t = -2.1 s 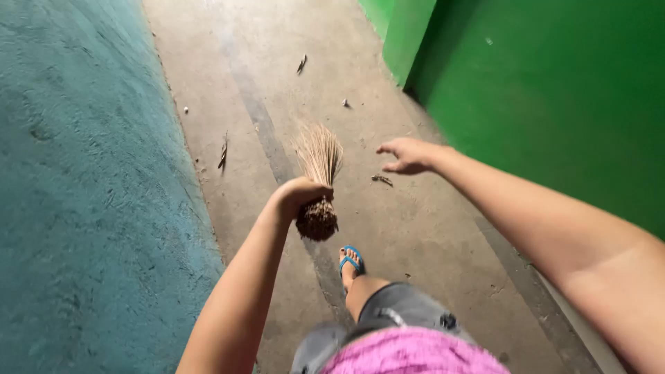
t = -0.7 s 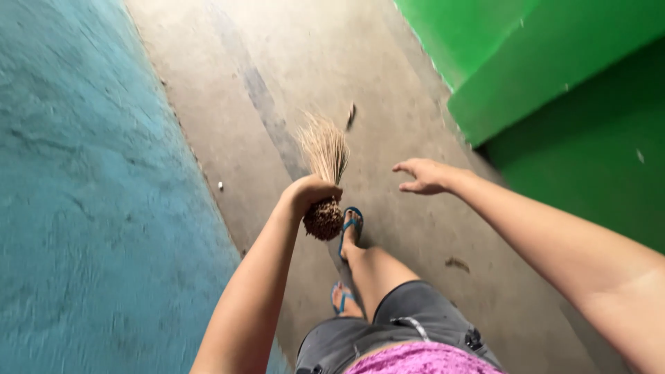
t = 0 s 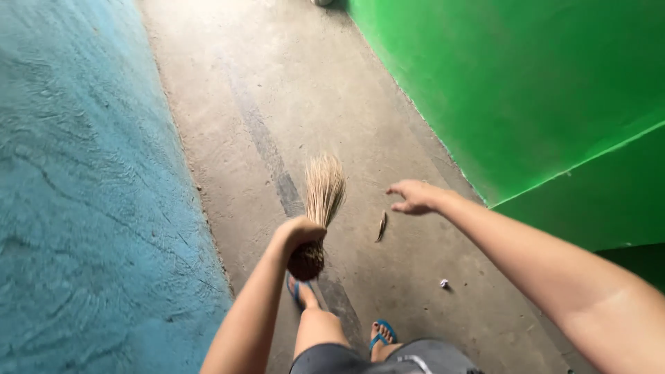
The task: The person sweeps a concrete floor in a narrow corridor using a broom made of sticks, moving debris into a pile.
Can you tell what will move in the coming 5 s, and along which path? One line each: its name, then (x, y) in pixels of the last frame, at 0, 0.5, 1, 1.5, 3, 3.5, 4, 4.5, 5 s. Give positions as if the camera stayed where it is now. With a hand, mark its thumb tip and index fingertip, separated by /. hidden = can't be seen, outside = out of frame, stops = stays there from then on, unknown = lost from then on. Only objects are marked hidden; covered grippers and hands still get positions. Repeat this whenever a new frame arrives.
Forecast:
stick broom: (317, 216) (288, 142) (282, 88) (301, 57) (358, 100) (384, 195) (352, 146) (370, 243) (382, 182)
left hand: (319, 231)/(317, 234) (282, 161)/(279, 164) (275, 105)/(271, 108) (292, 71)/(290, 73) (342, 108)/(349, 107) (360, 200)/(369, 198) (335, 162)/(338, 157) (353, 252)/(353, 257) (357, 190)/(364, 191)
right hand: (393, 209)/(386, 192) (352, 146)/(351, 134) (337, 91)/(338, 83) (347, 65)/(350, 62) (384, 140)/(397, 142) (386, 196)/(402, 197) (370, 221)/(393, 222) (354, 249)/(377, 255) (364, 256)/(388, 264)

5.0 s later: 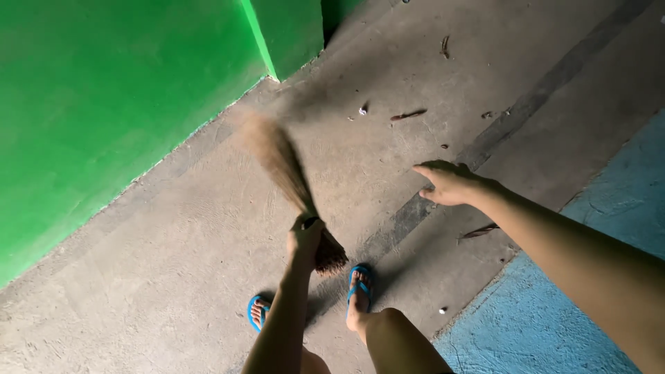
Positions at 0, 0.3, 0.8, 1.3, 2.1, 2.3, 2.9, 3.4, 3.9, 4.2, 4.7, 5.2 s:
stick broom: (298, 194) (326, 190) (406, 136) (283, 149) (369, 83) (343, 98) (472, 105) (417, 64) (441, 43) (409, 26) (446, 18) (416, 25)
crumpled white paper ball: (363, 110) (363, 110) (435, 75) (460, 70) stops
left hand: (320, 223)/(314, 215) (361, 211)/(357, 215) (413, 170)/(405, 164) (315, 158)/(314, 164) (369, 112)/(367, 109) (349, 128)/(345, 126) (488, 119)/(487, 122) (432, 92)/(428, 91) (445, 63)/(444, 65) (420, 56)/(410, 51) (457, 39)/(447, 41) (433, 58)/(419, 53)
right hand: (420, 195)/(415, 165) (419, 178)/(414, 152) (444, 162)/(440, 137) (400, 123)/(395, 96) (428, 50)/(428, 26) (451, 30)/(454, 11) (514, 44)/(515, 23) (527, 23)/(525, 5) (508, 14)/(508, 2) outside outside outside

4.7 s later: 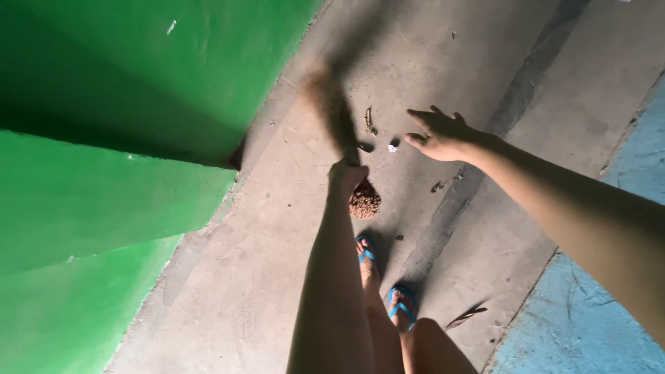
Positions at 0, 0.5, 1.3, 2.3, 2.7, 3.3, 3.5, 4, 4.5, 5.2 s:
stick broom: (346, 145) (312, 177) (409, 199) (367, 162) (303, 250) (267, 116) (296, 135) (321, 149) (371, 258) (392, 313)
left hand: (366, 171)/(357, 167) (341, 214)/(327, 201) (401, 238)/(402, 227) (320, 183)/(326, 175) (257, 238)/(265, 232) (238, 134)/(238, 123) (258, 140)/(261, 131) (287, 153)/(289, 144) (331, 254)/(341, 246) (359, 309)/(358, 300)
right hand: (406, 138)/(410, 109) (428, 151)/(435, 121) (499, 228)/(508, 192) (441, 267)/(466, 242) (400, 283)/(427, 259) (350, 264)/(378, 245) (351, 258)/(380, 241) (363, 282)/(392, 269) (385, 342)/(416, 331) outside

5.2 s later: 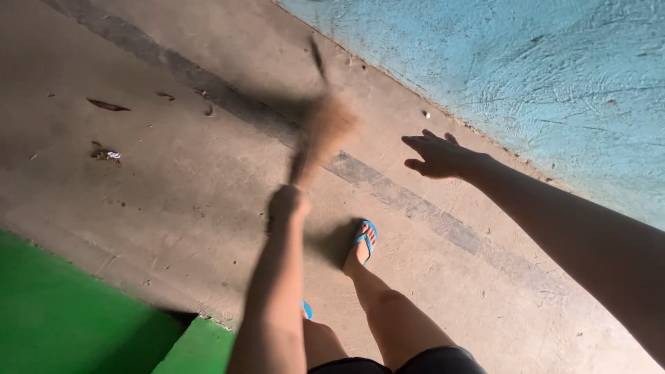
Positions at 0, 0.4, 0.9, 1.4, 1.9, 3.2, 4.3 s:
stick broom: (306, 166) (282, 136) (451, 198) (349, 125) (353, 149) (262, 91) (181, 91)
small white scrap: (426, 114) (426, 114) (426, 114) (360, 61) (106, 67) stops
left hand: (302, 198)/(297, 197) (298, 173)/(285, 168) (431, 222)/(429, 217) (340, 156)/(337, 152) (340, 176)/(344, 166) (239, 108)/(240, 109) (172, 125)/(169, 126)
right hand: (407, 164)/(404, 138) (434, 165)/(432, 140) (465, 175)/(470, 150) (470, 164)/(471, 140) (421, 117)/(418, 91) (286, 22)/(282, 0) (226, 15)/outside

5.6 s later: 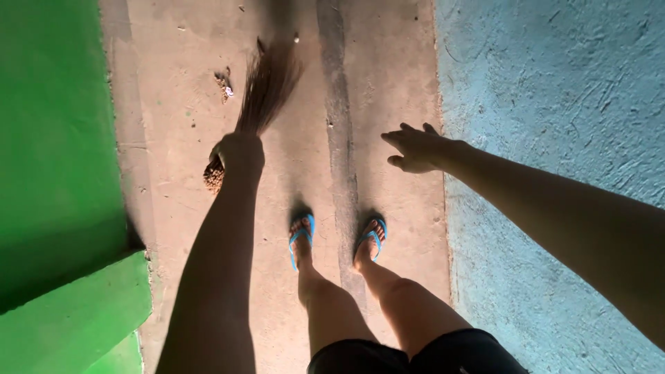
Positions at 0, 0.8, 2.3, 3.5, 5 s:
stick broom: (253, 119) (248, 156) (353, 29) outside (244, 88)
left hand: (248, 149)/(240, 147) (241, 189)/(240, 186) (344, 65)/(337, 65) outside (279, 85)/(273, 94)
right hand: (390, 162)/(384, 135) (363, 169)/(362, 141) (476, 83)/(477, 62) outside outside

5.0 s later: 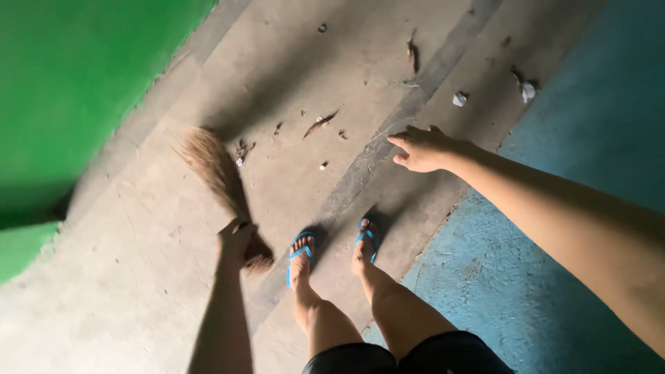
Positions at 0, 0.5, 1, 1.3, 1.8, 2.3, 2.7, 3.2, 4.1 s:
stick broom: (233, 203) (341, 155) (255, 251) (339, 189) (289, 208) (386, 163) (323, 159) (273, 269) (255, 202)
crumpled white paper ball: (239, 161) (361, 100) (384, 87) (384, 87) (384, 87) (384, 87) (384, 87) (384, 87) hidden
small white scrap: (322, 166) (322, 166) (322, 166) (322, 166) (322, 166) (371, 124) (420, 81) (440, 49) (440, 49)
left hand: (259, 224)/(253, 220) (355, 189)/(340, 174) (280, 261)/(278, 256) (364, 210)/(362, 204) (320, 227)/(306, 219) (407, 169)/(411, 170) (345, 192)/(327, 177) (292, 261)/(294, 260) (280, 201)/(279, 198)
right hand: (397, 160)/(391, 137) (383, 148)/(374, 125) (374, 144)/(364, 122) (386, 145)/(376, 122) (388, 143)/(377, 119) (413, 133)/(403, 108) (382, 136)/(370, 112) (345, 160)/(329, 139) (357, 115)/(345, 93)

